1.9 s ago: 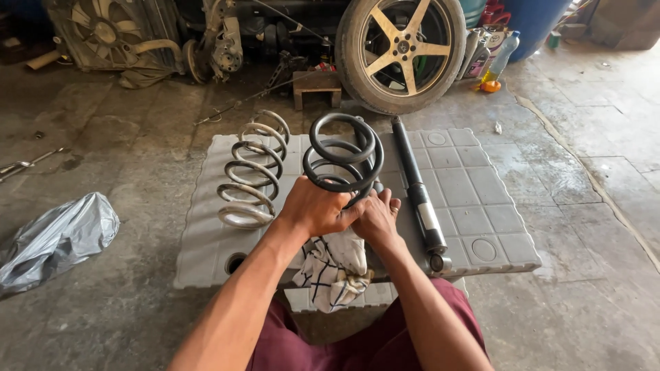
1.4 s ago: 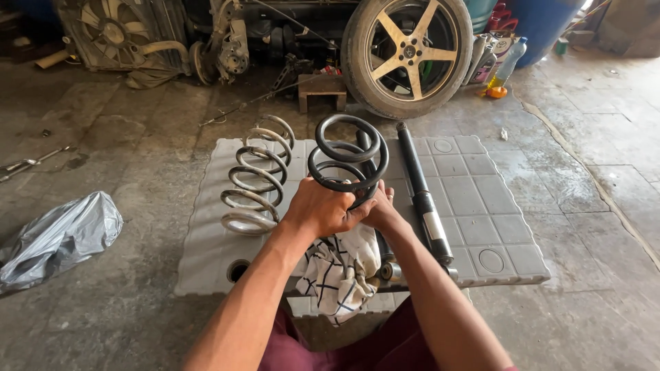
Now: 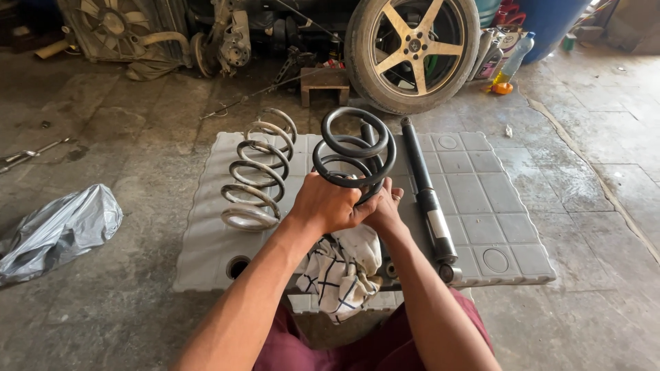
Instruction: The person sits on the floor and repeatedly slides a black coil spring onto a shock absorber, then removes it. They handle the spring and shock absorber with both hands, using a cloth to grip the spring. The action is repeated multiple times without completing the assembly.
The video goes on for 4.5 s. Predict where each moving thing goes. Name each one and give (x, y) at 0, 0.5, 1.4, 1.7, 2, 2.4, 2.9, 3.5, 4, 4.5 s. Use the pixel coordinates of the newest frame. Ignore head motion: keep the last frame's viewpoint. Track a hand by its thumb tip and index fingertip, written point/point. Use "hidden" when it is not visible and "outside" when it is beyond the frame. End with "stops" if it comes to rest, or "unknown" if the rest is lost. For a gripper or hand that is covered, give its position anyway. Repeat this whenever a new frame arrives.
black coil spring: (353, 165) (352, 172) (353, 171) (353, 176) (353, 181) (351, 176) (344, 173) (341, 182) stops
white checkered cloth: (341, 270) (341, 278) (350, 270) (354, 271) (323, 264) (342, 267) (343, 272) (340, 278) stops
left hand: (378, 201)/(351, 199) (374, 201)/(357, 205) (384, 192)/(360, 200) (384, 191)/(368, 204) (393, 184)/(377, 208) (370, 228)/(340, 220) (375, 212)/(343, 211) (372, 216)/(344, 224) (372, 219)/(346, 198) (368, 226)/(345, 224)
right hand: (352, 206)/(355, 187) (355, 212)/(371, 198) (361, 211)/(370, 190) (364, 210)/(384, 181) (367, 209)/(380, 181) (357, 212)/(355, 193) (353, 214)/(358, 208) (352, 218)/(357, 210) (349, 208)/(343, 196) (359, 231)/(363, 227)

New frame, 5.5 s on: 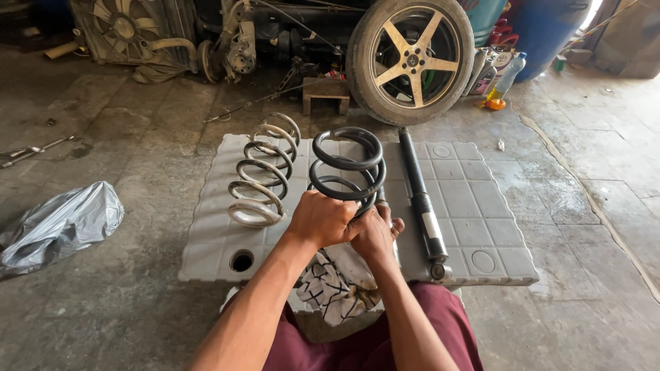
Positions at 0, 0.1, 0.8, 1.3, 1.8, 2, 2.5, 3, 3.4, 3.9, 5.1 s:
right hand: (348, 221)/(355, 218) (354, 228)/(361, 219) (354, 211)/(352, 212) (360, 229)/(365, 218) (360, 225)/(360, 226) (353, 209)/(348, 205) (350, 225)/(363, 215) (356, 224)/(360, 216) (356, 217)/(355, 202) (355, 223)/(377, 203) (358, 222)/(360, 216)

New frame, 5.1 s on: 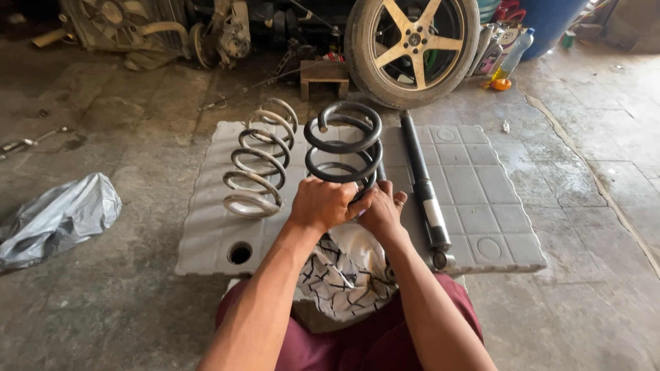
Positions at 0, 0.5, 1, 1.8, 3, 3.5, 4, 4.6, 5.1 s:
left hand: (371, 199)/(343, 200) (372, 197)/(345, 206) (373, 196)/(343, 207) (374, 196)/(344, 207) (372, 195)/(343, 206) (375, 198)/(343, 207) (376, 194)/(348, 201) (382, 188)/(354, 201) (377, 191)/(353, 202)
right hand: (359, 211)/(361, 205) (358, 209)/(361, 205) (359, 201)/(355, 194) (364, 207)/(363, 212) (362, 216)/(364, 208) (352, 197)/(346, 180) (360, 208)/(361, 203) (361, 211)/(364, 197) (357, 207)/(356, 198)

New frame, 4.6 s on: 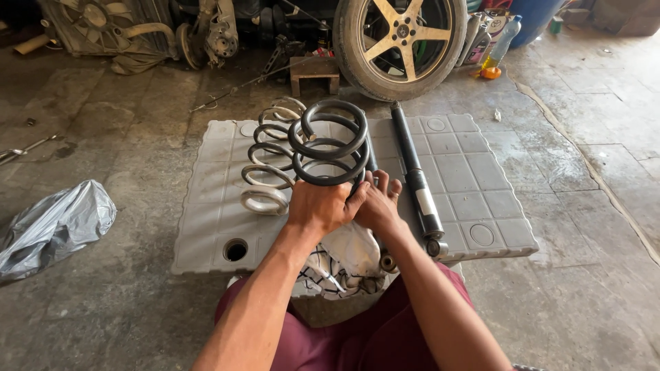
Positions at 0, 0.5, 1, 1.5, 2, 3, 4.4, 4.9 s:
white checkered cloth: (341, 260) (342, 262) (342, 263) (343, 261) (348, 264) (349, 265) (354, 267) (355, 265)
left hand: (372, 179)/(345, 194) (367, 183)/(344, 195) (363, 184)/(343, 194) (366, 180)/(345, 193) (367, 177)/(346, 188) (367, 170)/(345, 175) (367, 163)/(354, 183) (374, 170)/(356, 183)
right hand: (353, 204)/(356, 190) (350, 201)/(349, 191) (351, 202)/(360, 179) (356, 209)/(363, 183) (350, 201)/(347, 182) (351, 202)/(343, 176) (355, 198)/(353, 179) (359, 206)/(357, 181)

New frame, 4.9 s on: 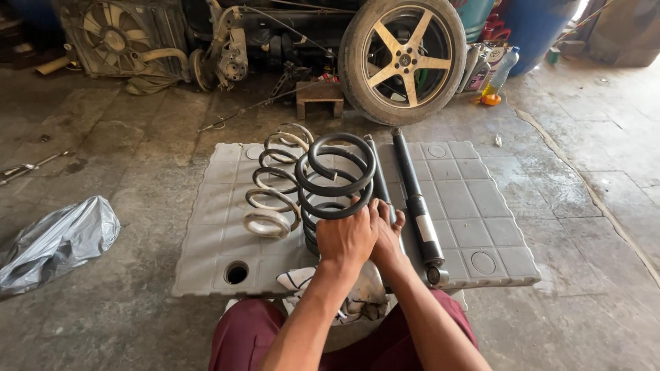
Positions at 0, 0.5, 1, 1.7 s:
white checkered cloth: (357, 289) (343, 285) (347, 288) (349, 286)
left hand: (376, 196)/(358, 208) (373, 222)/(348, 200) (375, 214)/(348, 214) (378, 209)/(350, 220)
right hand: (361, 229)/(360, 204) (345, 221)/(343, 208) (354, 229)/(353, 220) (361, 227)/(361, 217)

